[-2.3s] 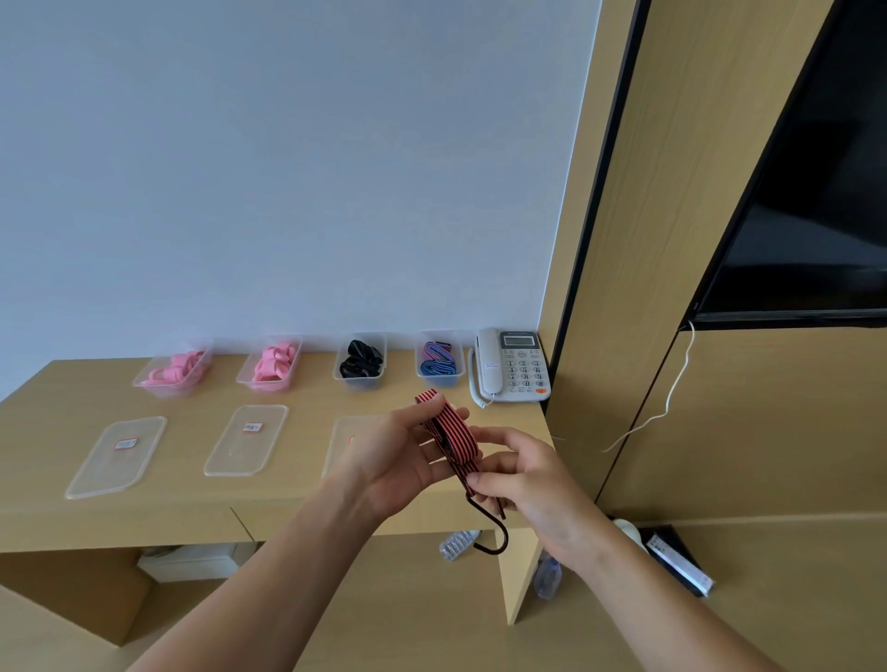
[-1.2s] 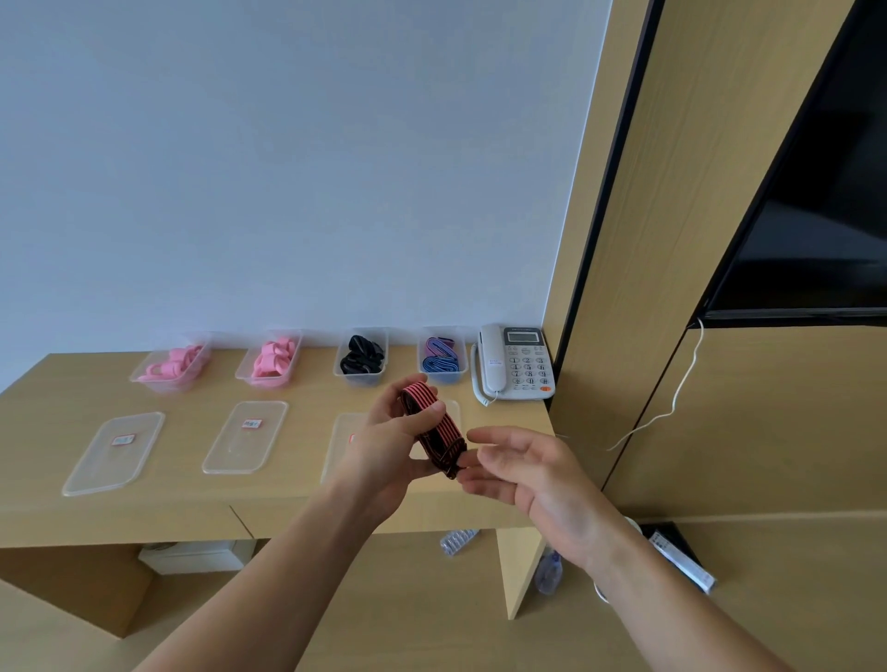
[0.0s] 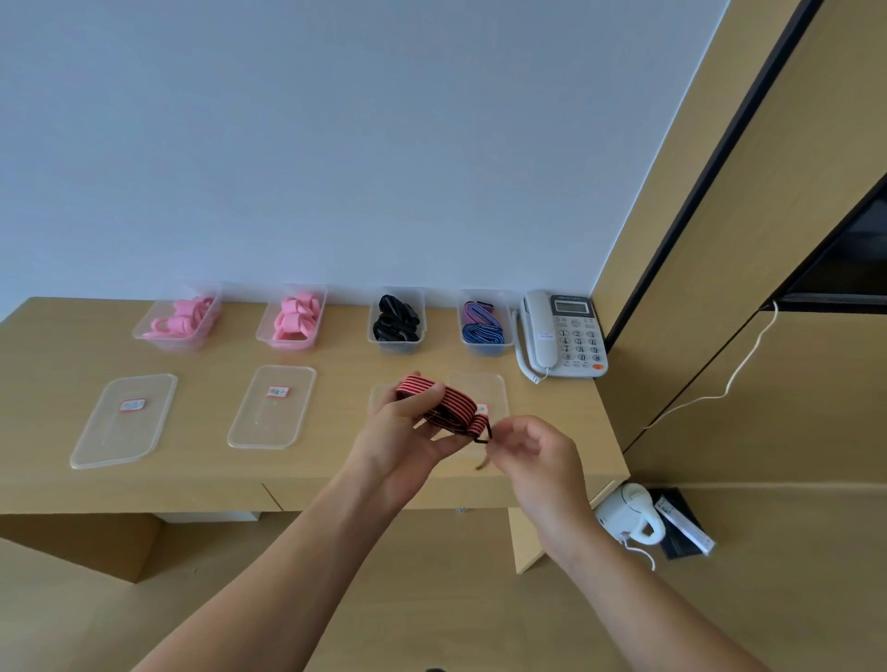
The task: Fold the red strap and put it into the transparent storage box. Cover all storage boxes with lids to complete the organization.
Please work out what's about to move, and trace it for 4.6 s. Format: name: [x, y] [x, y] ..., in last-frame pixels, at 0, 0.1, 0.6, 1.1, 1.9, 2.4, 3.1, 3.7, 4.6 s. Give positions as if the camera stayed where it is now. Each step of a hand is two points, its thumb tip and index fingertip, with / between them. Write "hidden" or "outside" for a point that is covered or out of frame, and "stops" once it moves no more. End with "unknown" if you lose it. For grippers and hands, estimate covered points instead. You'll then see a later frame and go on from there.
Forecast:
red striped strap: [443, 407] [439, 405] [454, 378] [488, 306] [479, 300] [476, 313] stops
clear lid of the strap box: [482, 398] [482, 398] [482, 398] [482, 398] [482, 398] [482, 398] [477, 392] [484, 308] [485, 337]
clear box with colored straps: [485, 323] [485, 323] [485, 323] [485, 323] [485, 323] [485, 323] [485, 323] [482, 325] [483, 351]
left hand: [448, 393]/[431, 372] [446, 393]/[430, 369] [452, 365]/[446, 349] [471, 318]/[460, 312] [473, 331]/[475, 301] [456, 343]/[459, 324] [435, 356]/[439, 353] [461, 300]/[457, 305] [458, 336]/[454, 336]
right hand: [489, 443]/[486, 434] [477, 438]/[468, 430] [460, 372]/[459, 366] [488, 313]/[488, 299] [477, 332]/[483, 298] [482, 368]/[489, 361] [450, 410]/[468, 384] [459, 321]/[475, 310] [466, 344]/[477, 330]

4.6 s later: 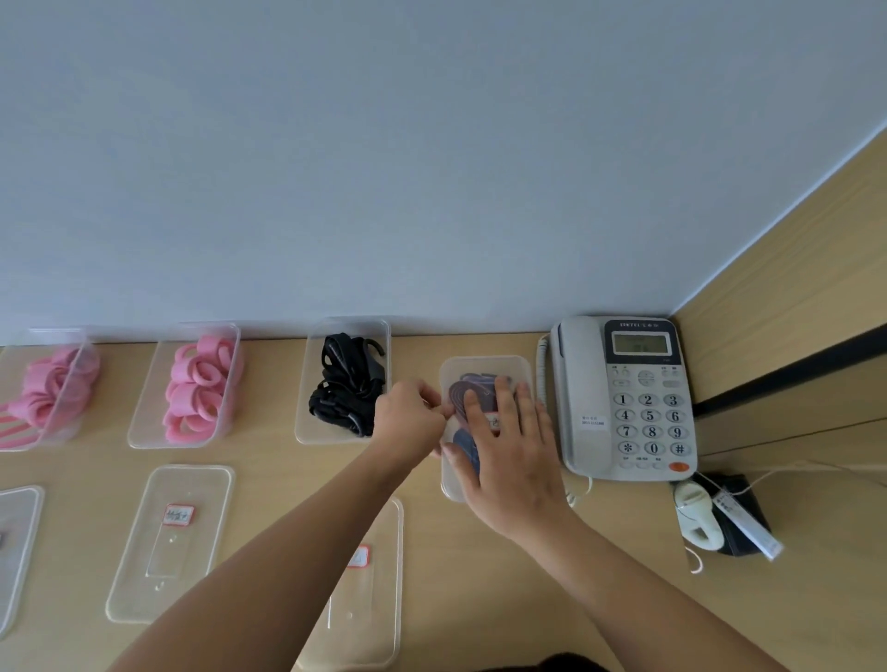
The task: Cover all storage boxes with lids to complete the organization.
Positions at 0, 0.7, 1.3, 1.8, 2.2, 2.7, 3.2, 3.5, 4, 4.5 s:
clear lid of the strap box: [486, 423] [488, 425] [483, 426] [483, 398] [481, 376] stops
clear lid of the black cord box: [355, 582] [355, 582] [355, 582] [355, 582] [355, 582] [355, 582] [339, 583] [335, 451] [350, 376] [350, 385]
clear box with colored straps: [485, 425] [486, 427] [482, 428] [483, 401] [480, 380] stops
left hand: [444, 407]/[437, 410] [444, 405]/[462, 356] [482, 506]/[467, 384] [476, 471]/[462, 351] [472, 442]/[461, 347] [351, 462]/[349, 429] [227, 514]/[232, 483] [243, 445]/[254, 433] [308, 372]/[309, 374] [313, 380]/[307, 384]
right hand: [452, 442]/[474, 398] [435, 460]/[473, 386] [486, 401]/[498, 356] [482, 416]/[501, 365] [473, 421]/[508, 370] [395, 511]/[421, 487] [260, 618]/[313, 544] [264, 496]/[316, 436] [286, 390]/[336, 348] [290, 398]/[337, 354]

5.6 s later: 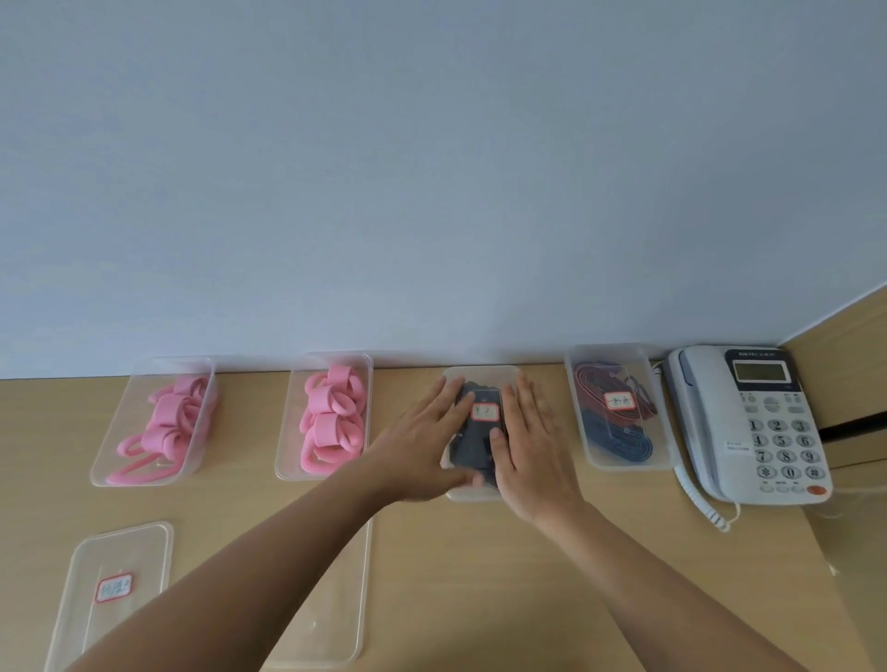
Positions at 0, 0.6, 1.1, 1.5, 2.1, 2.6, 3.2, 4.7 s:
clear lid of the black cord box: [485, 431] [484, 428] [487, 425] [484, 407] stops
clear lid with label: [326, 587] [326, 587] [326, 587] [326, 587] [326, 587] [276, 580] [328, 417] [327, 443]
clear box with black cord: [484, 434] [482, 432] [485, 429] [482, 411] stops
clear box with pink bands: [327, 418] [327, 418] [327, 418] [327, 418] [327, 418] [327, 418] [327, 420] [323, 448]
left hand: [480, 467]/[468, 381] [481, 499]/[470, 388] [485, 490]/[463, 378] [467, 466]/[442, 394] [263, 499]/[261, 473] [198, 515]/[207, 499] [288, 413]/[294, 419] [302, 469]/[305, 381]
right hand: [498, 425]/[510, 380] [484, 414]/[497, 371] [492, 414]/[508, 372] [501, 436]/[519, 399] [322, 575]/[333, 549] [204, 644]/[248, 566] [264, 442]/[311, 392] [316, 418]/[331, 375]

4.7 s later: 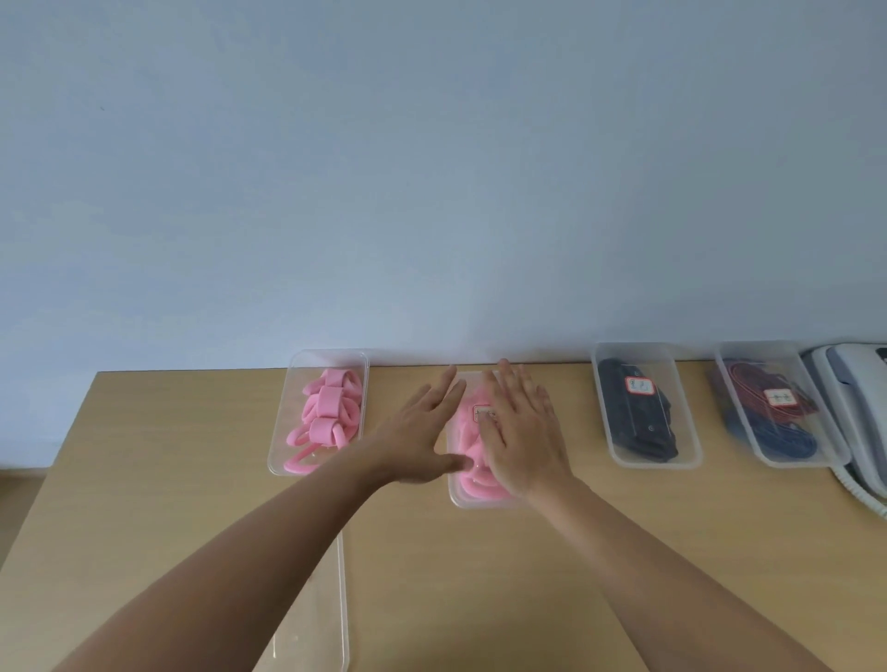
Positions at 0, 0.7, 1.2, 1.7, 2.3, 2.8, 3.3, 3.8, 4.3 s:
clear lid with label: [488, 436] [488, 412] stops
clear lid with label: [308, 612] [308, 612] [308, 612] [287, 607] [297, 493] [324, 413] [331, 413] [323, 447] [327, 446]
clear box with pink bands: [486, 441] [488, 416] stops
clear box with pink bands: [323, 414] [323, 414] [323, 414] [323, 414] [323, 414] [321, 416] [326, 416] [320, 451] [324, 451]
left hand: [473, 461]/[461, 375] [473, 473]/[462, 363] [378, 437]/[378, 412] [231, 484]/[236, 461] [233, 420]/[247, 420] [288, 396]/[289, 395] [305, 400]/[292, 402] [291, 435]/[278, 434] [293, 428]/[304, 384]
right hand: [487, 411]/[490, 368] [480, 423]/[511, 377] [481, 414]/[502, 377] [247, 606]/[296, 541] [231, 512]/[284, 459] [270, 413]/[318, 378] [281, 416]/[327, 368] [307, 418]/[329, 377] [312, 419]/[331, 378]

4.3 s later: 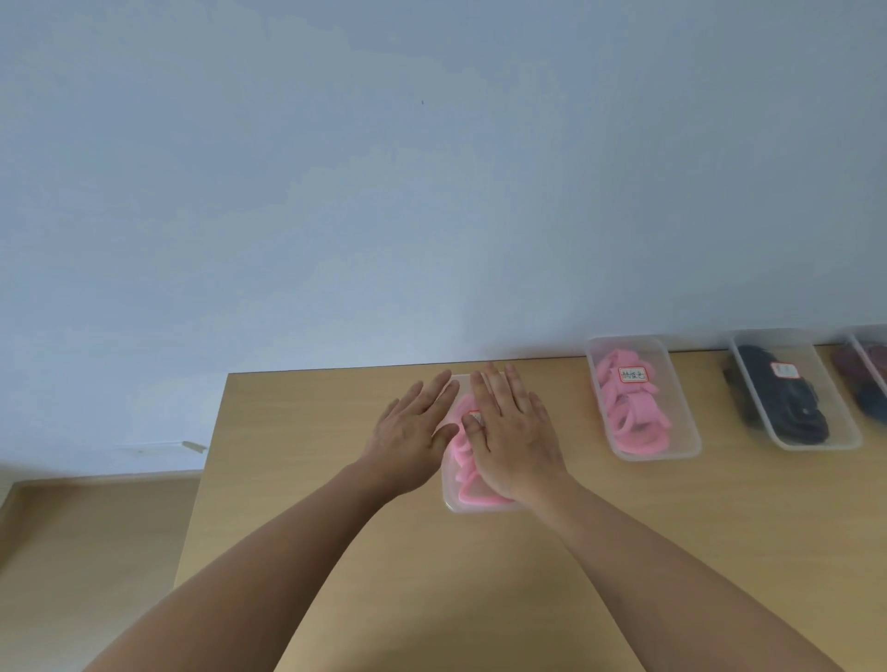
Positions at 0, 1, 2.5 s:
clear lid with label: [485, 441] [485, 443] [493, 405]
clear box with pink bands: [485, 445] [484, 446] [487, 411]
left hand: [452, 423]/[453, 380] [478, 513]/[449, 402] [440, 412]/[445, 417]
right hand: [475, 414]/[479, 373] [482, 444]/[504, 404] [528, 399]/[526, 374]

